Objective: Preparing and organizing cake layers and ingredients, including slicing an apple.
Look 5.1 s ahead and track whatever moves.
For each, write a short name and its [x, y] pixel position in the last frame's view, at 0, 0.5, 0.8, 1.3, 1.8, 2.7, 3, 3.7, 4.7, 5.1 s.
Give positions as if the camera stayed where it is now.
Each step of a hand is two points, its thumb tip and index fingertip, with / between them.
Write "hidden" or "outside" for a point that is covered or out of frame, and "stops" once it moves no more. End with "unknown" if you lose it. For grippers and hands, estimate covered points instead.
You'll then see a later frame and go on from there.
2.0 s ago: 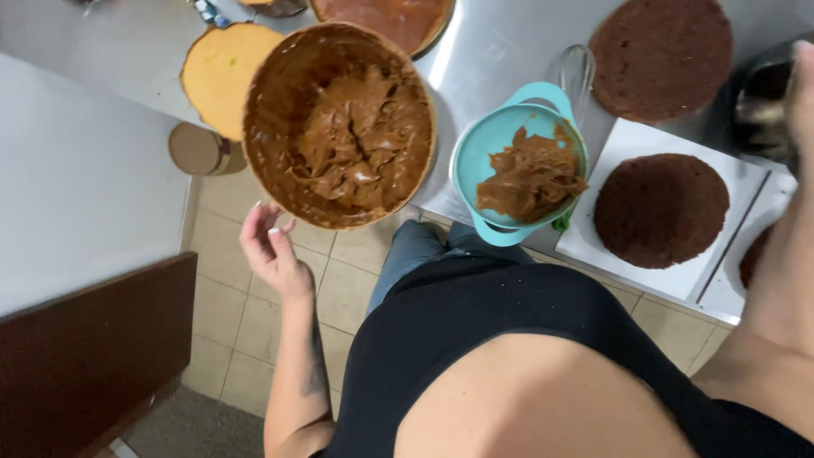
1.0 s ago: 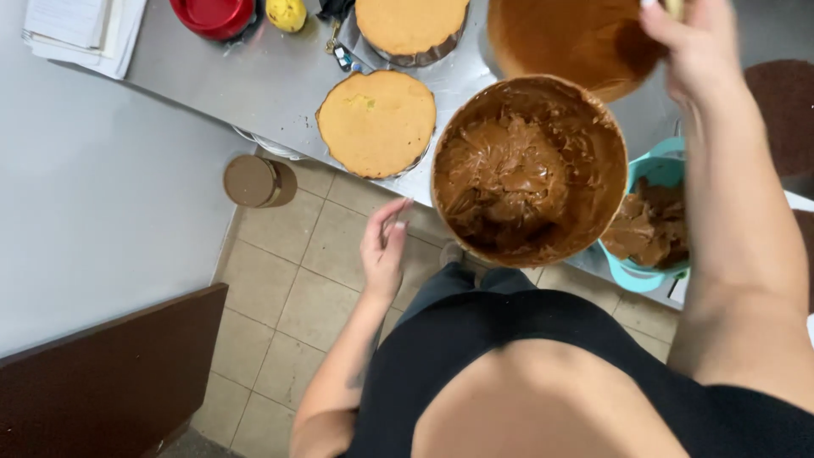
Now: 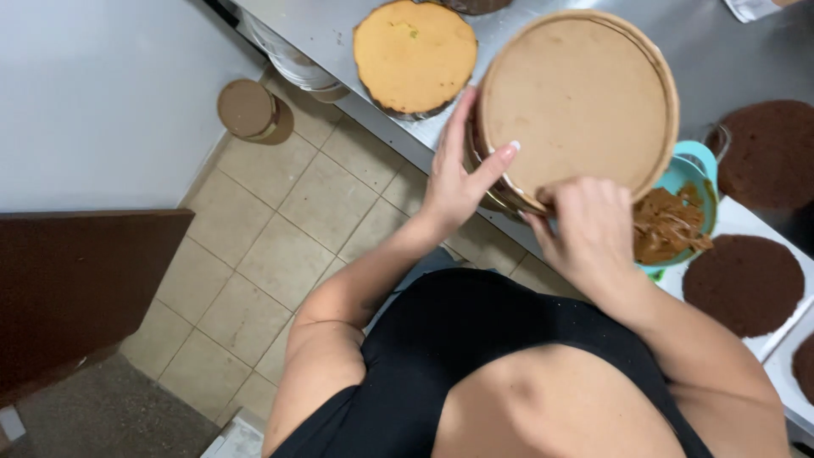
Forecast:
cardboard tub of caramel spread: [553, 146] [553, 146] [553, 146] [565, 146] [475, 194] [549, 312] [561, 312] hidden hidden hidden
round cardboard lid: [579, 112] [539, 111] [521, 113] [547, 123] [478, 184] [546, 308] [554, 309] hidden hidden hidden
left hand: [515, 154]/[471, 89] [497, 132]/[472, 74] [502, 116]/[505, 67] [493, 104]/[491, 47] [433, 146]/[441, 108] [555, 279]/[565, 252] [572, 275]/[567, 268] [598, 296]/[607, 274] [514, 290]/[514, 278] [458, 276]/[460, 264]
right hand: [531, 215]/[544, 195] [562, 143]/[655, 58] [594, 108]/[655, 50] [653, 154]/[647, 152] [518, 284]/[505, 276] [560, 363]/[533, 346] [597, 351]/[570, 339] [638, 391]/[615, 366] outside outside

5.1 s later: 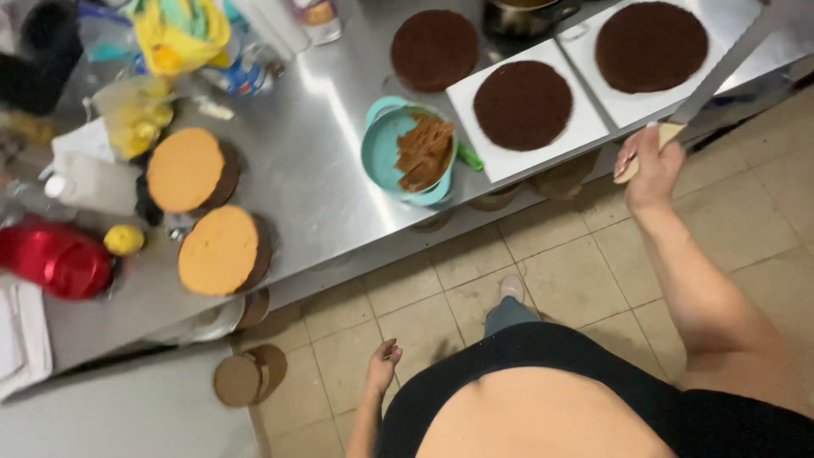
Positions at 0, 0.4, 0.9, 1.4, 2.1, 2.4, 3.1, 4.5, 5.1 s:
serrated knife with cream handle: [706, 89] [381, 299] [238, 312] [150, 275] [124, 296] [128, 298] [114, 294] [148, 318] [158, 304]
yellow apple: [123, 239] [123, 239] [123, 239] [108, 277] [125, 294] [123, 295] [111, 298] [58, 304] [38, 298]
left hand: [400, 349]/[396, 339] [339, 406]/[334, 402] [227, 388]/[220, 381] [122, 280]/[89, 286] [153, 302]/[105, 280] [157, 303]/[106, 281] [154, 305]/[104, 283] [118, 317]/[72, 299] [168, 304]/[120, 278]
right hand: [653, 127]/[633, 150] [390, 316]/[385, 307] [278, 332]/[279, 333] [177, 305]/[176, 299] [162, 325]/[137, 302] [164, 330]/[141, 307] [142, 318]/[129, 298] [171, 342]/[166, 323] [188, 332]/[173, 311]

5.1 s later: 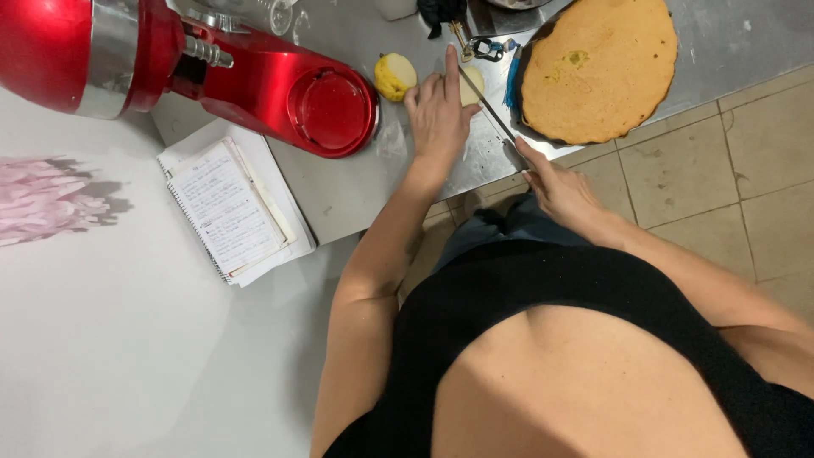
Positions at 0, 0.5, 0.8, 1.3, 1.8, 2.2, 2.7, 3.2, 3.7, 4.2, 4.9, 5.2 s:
serrated knife with cream handle: [496, 118] [493, 120] [489, 121] [510, 139] [520, 130] [547, 115] [574, 108] [566, 111] [566, 117] [579, 119] [546, 134] [515, 137]
apple wedge: hidden hidden hidden [467, 103] [466, 102] [507, 246] hidden hidden hidden hidden hidden hidden
apple wedge: hidden hidden hidden [490, 93] [490, 93] [490, 93] [490, 93] [490, 93] [490, 93] [490, 93] [472, 118] [446, 156]
left hand: [477, 107]/[448, 51] [477, 110]/[448, 51] [478, 114]/[450, 55] [471, 122]/[451, 63] [472, 120]/[447, 61] [489, 297]/[489, 140] outside/[526, 418] outside/[577, 396] outside/[581, 400] [458, 134]/[419, 73] [482, 135]/[458, 86] [463, 173]/[416, 131]
right hand: [531, 179]/[523, 141] [530, 177]/[523, 145] [519, 177]/[515, 143] [547, 209]/[545, 173] [550, 198]/[554, 156] [566, 197]/[573, 153] [559, 192]/[569, 145] [550, 200]/[563, 154] [554, 203]/[568, 155] [574, 208]/[589, 162] [580, 219]/[587, 171] [551, 215]/[548, 173]

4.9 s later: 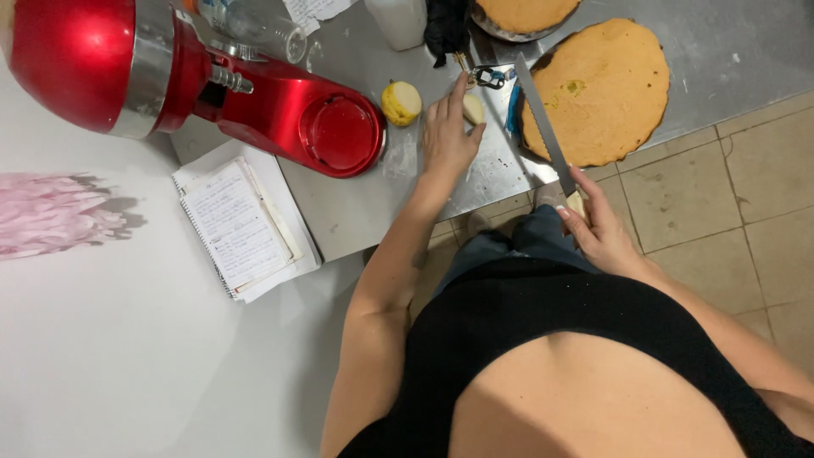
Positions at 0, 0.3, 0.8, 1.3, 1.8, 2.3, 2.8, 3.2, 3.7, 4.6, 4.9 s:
serrated knife with cream handle: [548, 139] [518, 140] outside stops
apple wedge: [473, 109] [441, 139] [395, 165] [684, 144] outside outside hidden outside outside outside outside
left hand: [481, 128]/[462, 75] [456, 159]/[414, 111] [407, 187]/[375, 136] [658, 178]/[711, 88] outside unknown
right hand: [564, 216]/[575, 169] [537, 211]/[539, 170] [433, 184]/[433, 145] [675, 214]/[675, 191] outside outside outside unknown

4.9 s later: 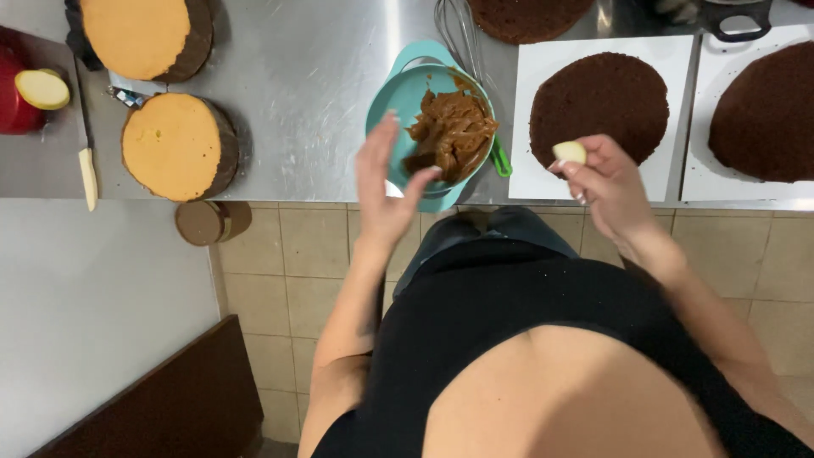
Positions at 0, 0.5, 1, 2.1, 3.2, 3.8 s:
apple wedge: [570, 153] [685, 127] [707, 136] [689, 196] hidden hidden
left hand: [443, 166]/[398, 117] [384, 162]/[354, 133] [498, 183]/[495, 166] [470, 224]/[471, 214] [442, 186]/[442, 174] [450, 149]/[441, 149]
right hand: [564, 162]/[564, 146] [681, 143]/[694, 117] [706, 150]/[712, 126] [678, 209]/[692, 177] outside outside

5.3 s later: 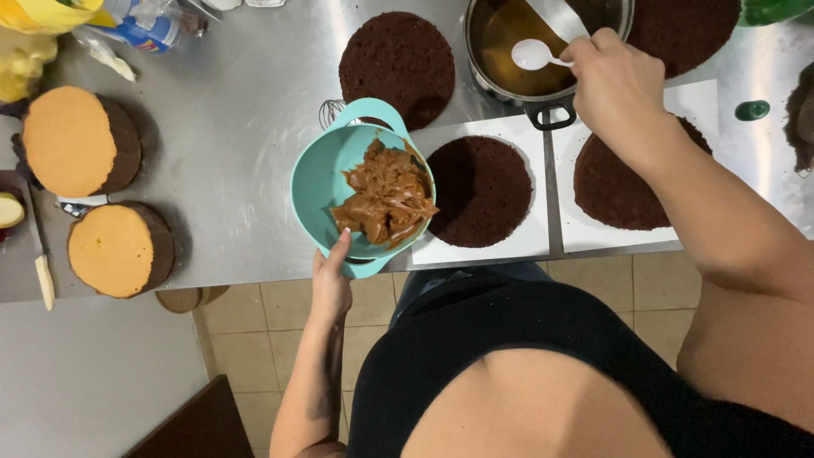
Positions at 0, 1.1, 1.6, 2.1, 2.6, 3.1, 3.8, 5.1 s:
teal two-handled bowl of caramel spread: [362, 188] [415, 166] [442, 149] [450, 150] [444, 153] [438, 154] [436, 155] [443, 153]
white plastic spoon: [549, 59] [534, 55] [506, 92] [447, 128] [535, 53] [545, 76] [544, 56] [565, 68]
left hand: [341, 238]/[350, 226] [384, 210]/[386, 198] [406, 189]/[410, 182] [412, 190]/[415, 185] [409, 194]/[415, 194] stops
right hand: [587, 65]/[574, 54] [566, 71]/[559, 60] [561, 96]/[546, 83] [522, 119]/[497, 123] [586, 73]/[574, 49] [580, 80]/[571, 70] [578, 72]/[568, 61] [602, 84]/[593, 67]

